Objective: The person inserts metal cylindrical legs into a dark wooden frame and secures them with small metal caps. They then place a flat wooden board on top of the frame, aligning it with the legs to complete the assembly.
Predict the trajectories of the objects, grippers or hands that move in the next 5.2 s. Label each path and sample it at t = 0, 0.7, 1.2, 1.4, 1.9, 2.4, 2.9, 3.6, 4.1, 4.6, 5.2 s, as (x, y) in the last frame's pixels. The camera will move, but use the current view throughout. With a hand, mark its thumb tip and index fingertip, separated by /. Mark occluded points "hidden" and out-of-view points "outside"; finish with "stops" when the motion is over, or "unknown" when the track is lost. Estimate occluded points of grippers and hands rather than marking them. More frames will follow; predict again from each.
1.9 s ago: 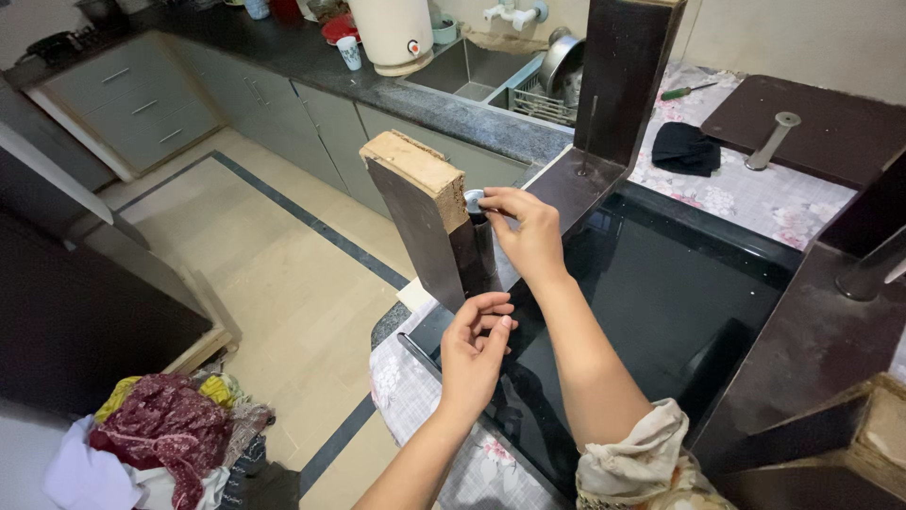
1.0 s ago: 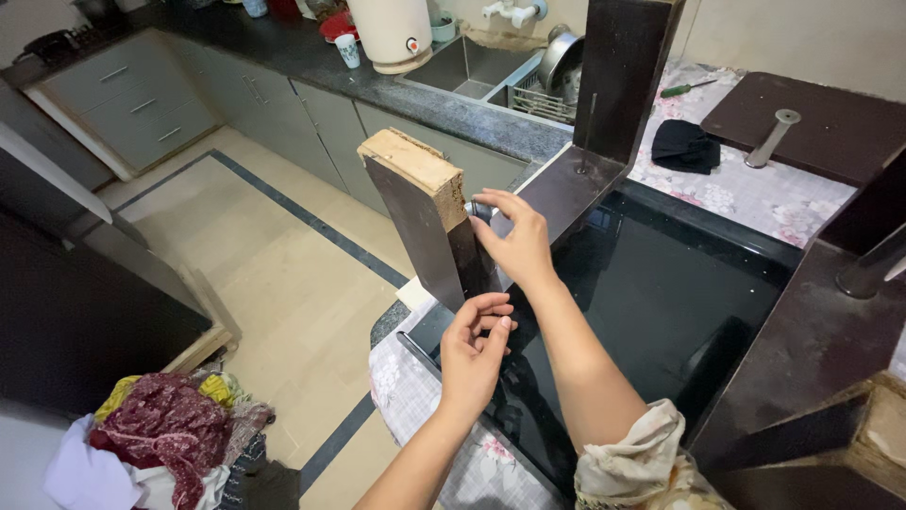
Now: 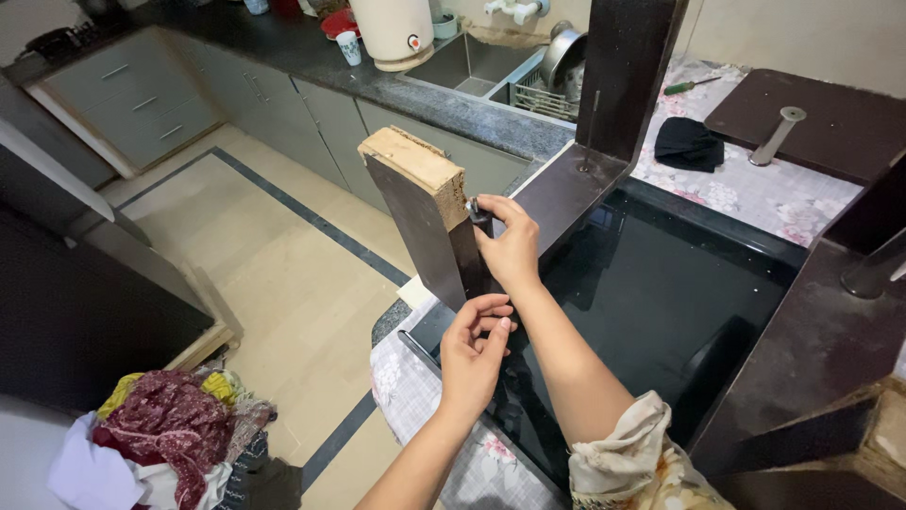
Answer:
left hand: (508, 321)/(507, 301) (507, 323)/(506, 301) (504, 322)/(504, 303) (504, 322)/(504, 301) (504, 323)/(504, 302) (506, 321)/(505, 301) (531, 325)/(504, 270) (546, 265)/(488, 223) (546, 266)/(502, 223) (547, 269)/(497, 222) (550, 280)/(503, 222)

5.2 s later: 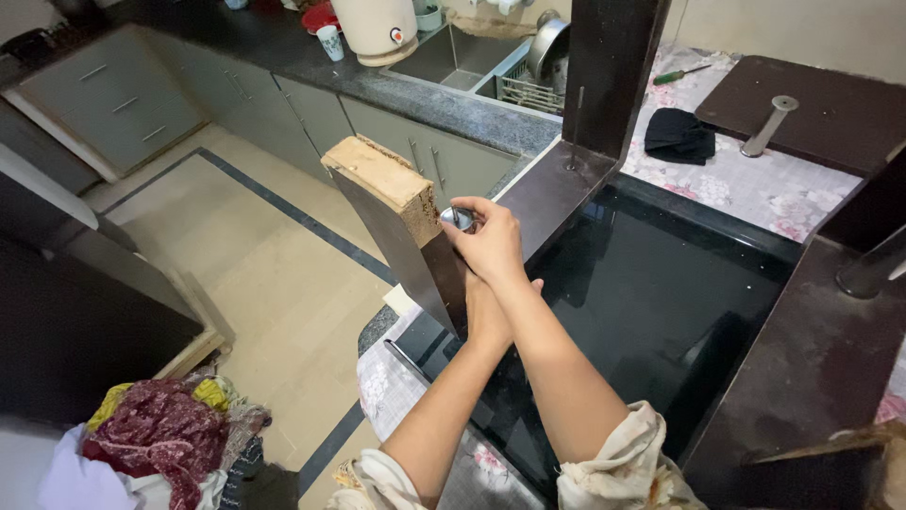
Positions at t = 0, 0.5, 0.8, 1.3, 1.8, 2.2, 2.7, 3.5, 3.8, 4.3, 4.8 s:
right hand: (446, 223)/(456, 203) (446, 224)/(459, 207) (446, 221)/(457, 199) (448, 224)/(461, 209) (458, 237)/(459, 198) (452, 236)/(470, 169) (459, 241)/(474, 171) (458, 237)/(482, 171) (462, 238)/(475, 173) (464, 238)/(477, 179) (457, 237)/(469, 169)

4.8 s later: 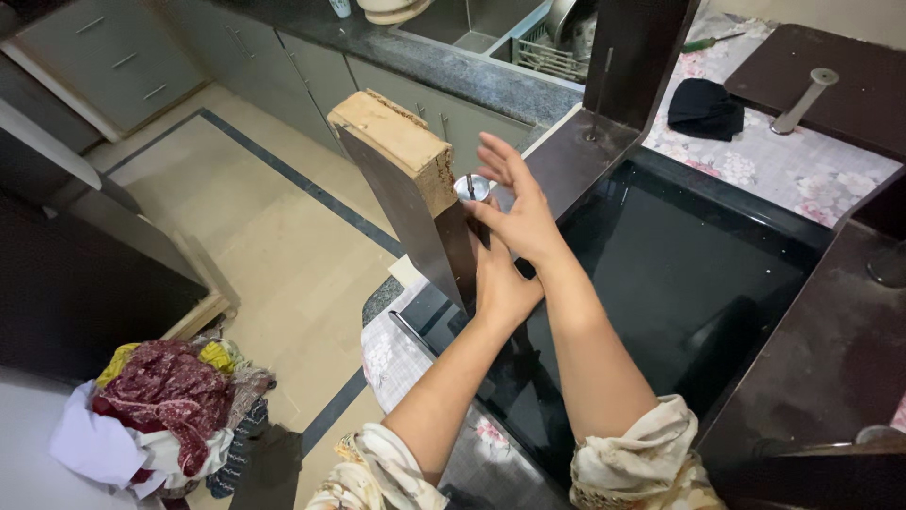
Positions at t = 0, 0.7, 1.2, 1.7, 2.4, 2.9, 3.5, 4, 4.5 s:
left hand: (562, 263)/(487, 196) (555, 257)/(515, 196) (546, 262)/(523, 210) (567, 338)/(487, 271) outside/(428, 486) outside outside outside outside
right hand: (466, 209)/(483, 136) (464, 212)/(484, 156) (472, 223)/(504, 170) (491, 276)/(546, 232) (483, 480)/(508, 425) outside outside outside outside

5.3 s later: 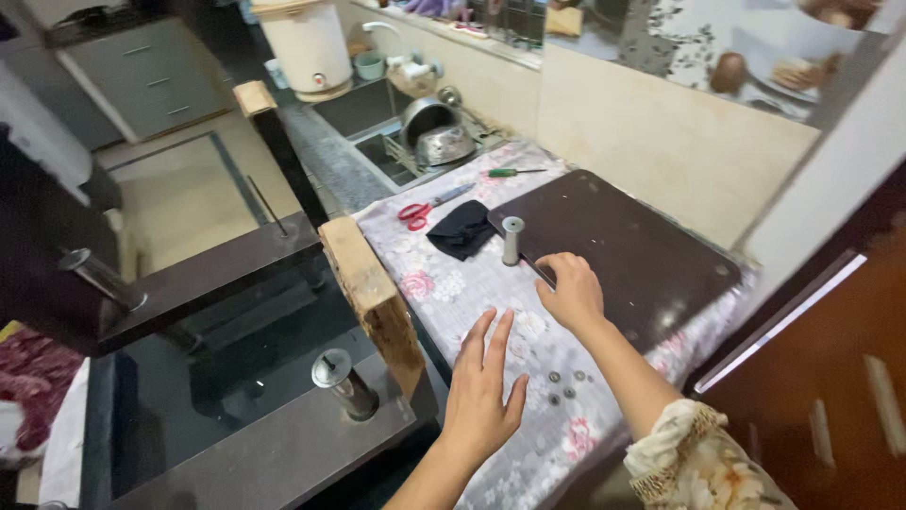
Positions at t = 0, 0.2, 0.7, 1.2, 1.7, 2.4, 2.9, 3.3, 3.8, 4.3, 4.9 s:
metal cylindrical leg tube: (511, 244) (511, 244) (510, 250) (514, 264) (525, 347) (496, 430) (466, 450) (480, 435) (417, 452) (190, 325) (203, 162)
small round metal cap: (512, 224) (512, 224) (518, 232) (525, 243) (554, 323) (576, 393) (518, 438) (496, 502) (496, 502) hidden hidden
left hand: (523, 379)/(505, 312) (522, 365)/(505, 302) (510, 369)/(505, 316) (516, 361)/(496, 301) (540, 380)/(521, 357) (503, 470)/(490, 437) (463, 487)/(456, 445) (486, 467)/(467, 415) outside/(401, 433) (222, 394)/(189, 334) (241, 282)/(209, 253)
right hand: (538, 283)/(540, 267) (523, 265)/(527, 237) (511, 248)/(504, 216) (523, 261)/(517, 239) (535, 348)/(526, 308) (590, 375)/(559, 385) (513, 423)/(518, 403) (469, 492)/(463, 430) outside/(397, 458) (161, 372)/(176, 336) (190, 182)/(215, 134)

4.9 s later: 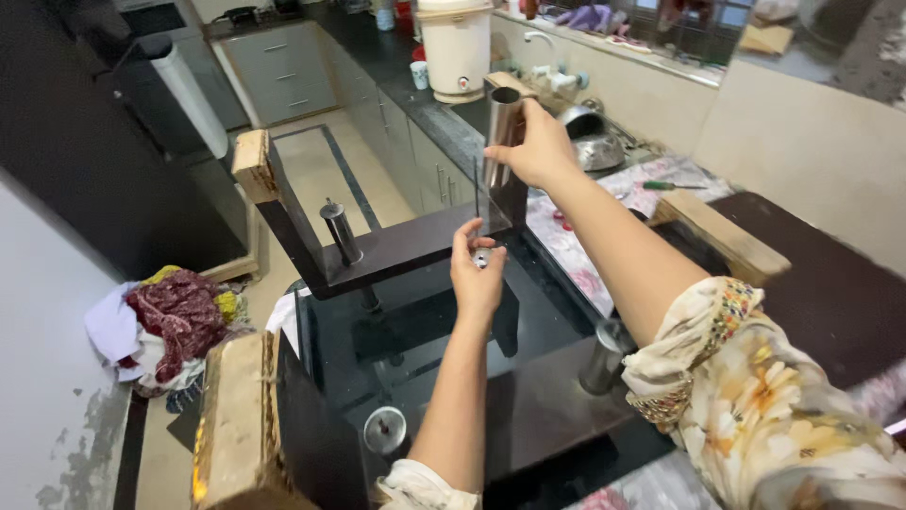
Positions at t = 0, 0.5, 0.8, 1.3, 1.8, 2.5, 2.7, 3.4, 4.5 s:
metal cylindrical leg tube: (500, 137) (482, 124) (476, 147) (478, 188) (476, 158) (491, 116) (488, 146) (560, 309) (544, 251)
small round metal cap: (481, 259) (470, 249) (472, 253) (474, 255) (478, 262) (478, 263) (475, 260) (480, 264) (473, 147)
left hand: (502, 251)/(480, 221) (486, 247)/(462, 220) (489, 254)/(469, 232) (487, 260)/(462, 233) (491, 267)/(464, 238) (492, 265)/(468, 241) (491, 263)/(469, 242) (494, 269)/(472, 247) (483, 154)/(465, 137)
right hand: (487, 154)/(514, 113) (475, 133)/(492, 111) (469, 155)/(486, 134) (471, 195)/(487, 175) (472, 161)/(489, 147) (487, 115)/(508, 87) (480, 155)/(501, 127) (563, 330)/(551, 272) (545, 262)/(552, 226)

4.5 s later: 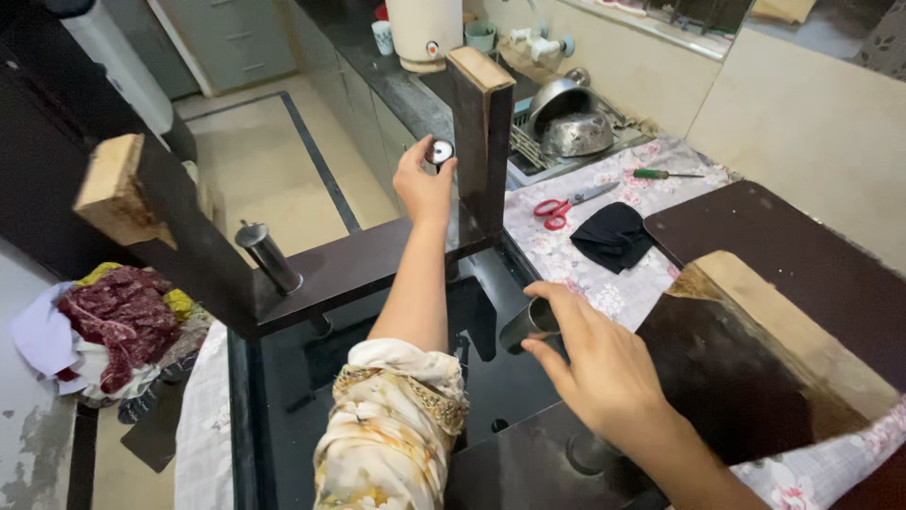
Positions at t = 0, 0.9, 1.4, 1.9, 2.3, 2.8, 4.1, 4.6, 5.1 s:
metal cylindrical leg tube: (528, 326) (524, 333) (525, 331) (526, 332) (527, 334) (525, 328) (446, 121) (444, 153) (446, 191)
small round metal cap: (440, 150) (436, 166) (436, 164) (437, 167) (440, 194) (444, 225) (444, 225) (444, 225) hidden
left hand: (453, 159)/(429, 137) (448, 171)/(431, 152) (445, 164)/(426, 151) (447, 165)/(425, 154) (459, 184)/(414, 171) (436, 223)/(418, 194) (486, 367)/(465, 302) (483, 364)/(454, 301) (486, 362)/(453, 297)
right hand: (529, 343)/(539, 290) (525, 354)/(532, 301) (525, 352)/(533, 301) (526, 355)/(533, 302) (527, 356)/(534, 303) (527, 349)/(527, 297) (441, 116)/(452, 59) (445, 153)/(446, 103) (445, 189)/(444, 138)

